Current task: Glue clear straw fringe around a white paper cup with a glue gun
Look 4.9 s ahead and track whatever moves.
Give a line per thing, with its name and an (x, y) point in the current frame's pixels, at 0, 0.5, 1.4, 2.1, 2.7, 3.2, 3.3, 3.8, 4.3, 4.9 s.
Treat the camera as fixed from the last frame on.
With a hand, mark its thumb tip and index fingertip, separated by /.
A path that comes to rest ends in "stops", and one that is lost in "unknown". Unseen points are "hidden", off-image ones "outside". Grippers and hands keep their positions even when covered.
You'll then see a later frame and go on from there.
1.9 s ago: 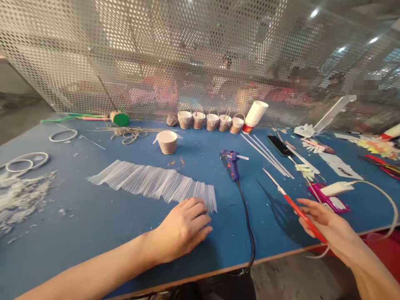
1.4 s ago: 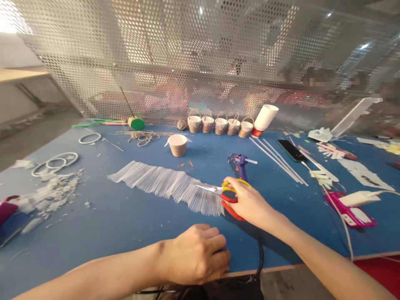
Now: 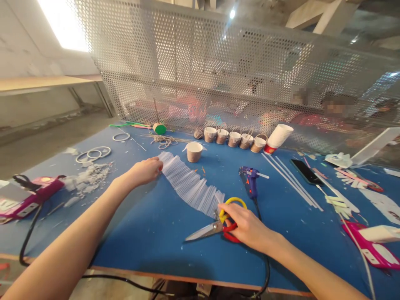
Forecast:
red and yellow scissors: (220, 226) (241, 210) (266, 225) (290, 269) (264, 258) (266, 268) (265, 269) (273, 273) (262, 261) (259, 256)
left hand: (156, 170)/(161, 173) (221, 246)/(221, 243) (225, 227)/(213, 212) (217, 216)/(205, 200) (217, 223)/(204, 204) (222, 227)/(206, 203) (221, 226)/(206, 203) (222, 224)/(206, 200) (226, 227)/(209, 202) (228, 230)/(208, 203)
right hand: (233, 219)/(217, 207) (231, 219)/(232, 202) (250, 235)/(253, 216) (284, 288)/(284, 279) (258, 276)/(263, 272) (263, 288)/(260, 272) (267, 292)/(259, 269) outside/(270, 274) (254, 281)/(262, 271) (247, 266)/(257, 267)

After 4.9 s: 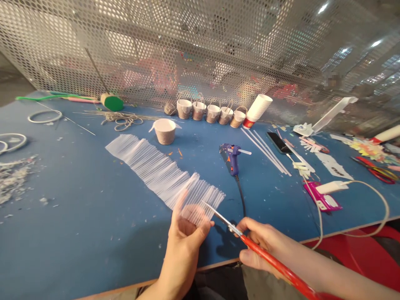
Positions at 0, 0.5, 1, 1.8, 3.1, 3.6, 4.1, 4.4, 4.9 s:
left hand: (210, 219)/(186, 191) (204, 212)/(186, 192) (209, 216)/(188, 192) (210, 217)/(189, 192) (211, 216)/(190, 193) (206, 215)/(190, 192) (202, 212)/(189, 193) (203, 214)/(190, 194) (206, 216)/(192, 195)
right hand: (232, 256)/(241, 248) (243, 268)/(247, 254) (240, 266)/(243, 251) (244, 271)/(245, 254) (240, 259)/(250, 253) (241, 264)/(254, 256) (242, 269)/(247, 256) (244, 271)/(250, 259) (235, 259)/(242, 251)

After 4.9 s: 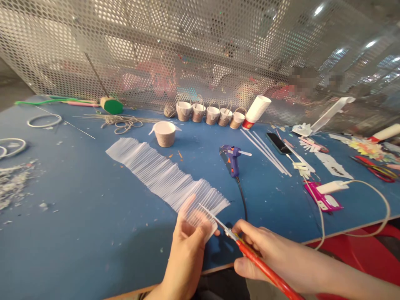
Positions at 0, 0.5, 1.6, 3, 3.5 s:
right hand: (237, 262)/(245, 254) (238, 269)/(243, 255) (235, 253)/(242, 253) (236, 269)/(244, 256) (232, 264)/(241, 254)

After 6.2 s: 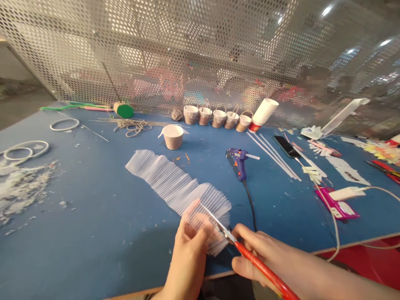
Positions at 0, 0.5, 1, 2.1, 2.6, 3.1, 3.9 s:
red and yellow scissors: (237, 243) (238, 243) (243, 249) (232, 241) (235, 245) (238, 248) (229, 240)
left hand: (208, 220)/(198, 201) (213, 219)/(199, 201) (200, 212)/(190, 198) (203, 218)/(193, 200) (208, 219)/(195, 201) (195, 210)/(190, 195) (203, 216)/(195, 199)
right hand: (233, 261)/(241, 259) (234, 256)/(245, 262) (237, 265)/(248, 266) (228, 257)/(235, 259) unknown

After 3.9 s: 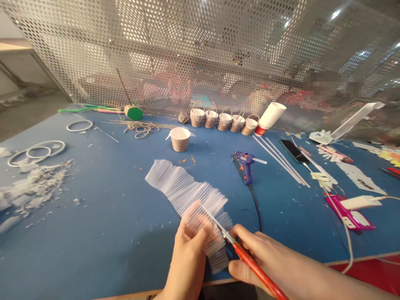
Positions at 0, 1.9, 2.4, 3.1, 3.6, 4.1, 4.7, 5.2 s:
red and yellow scissors: (236, 244) (240, 245) (244, 254) (236, 246) (237, 245) (239, 243) (244, 254) (239, 245)
clear straw fringe strip: (194, 202) (197, 206) (198, 207) (202, 210) (202, 210) (203, 210) (206, 213) (207, 216)
left hand: (209, 219)/(201, 201) (215, 223)/(201, 202) (202, 211)/(194, 199) (213, 221)/(201, 202) (214, 221)/(200, 202) (217, 222)/(200, 202) (210, 215)/(199, 200) (215, 220)/(201, 202)
right hand: (230, 262)/(239, 260) (235, 255)/(247, 267) (236, 277)/(244, 270) (230, 269)/(236, 261) (230, 263)/(236, 263) (237, 258)/(235, 258) (238, 270)/(246, 268) (233, 265)/(243, 262)

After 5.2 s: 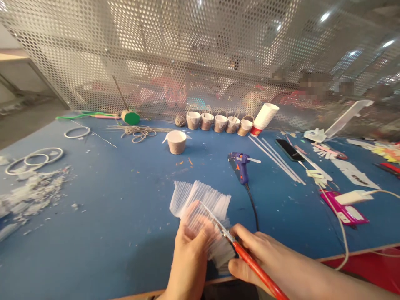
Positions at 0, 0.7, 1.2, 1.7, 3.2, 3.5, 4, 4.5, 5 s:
red and yellow scissors: (235, 243) (238, 247) (236, 248) (236, 249) (238, 250) (237, 250) (237, 248) (245, 254) (239, 249)
left hand: (211, 220)/(198, 203) (204, 218)/(192, 201) (209, 222)/(195, 202) (210, 222)/(195, 201) (212, 221)/(197, 200) (211, 222)/(199, 202) (211, 223)/(193, 200) (199, 212)/(190, 197) (207, 216)/(188, 193)
right hand: (229, 262)/(239, 260) (236, 276)/(245, 267) (233, 273)/(241, 263) (235, 276)/(242, 263) (231, 269)/(238, 264) (232, 269)/(236, 265) (230, 263)/(234, 266) (239, 278)/(244, 272) (238, 274)/(241, 266)

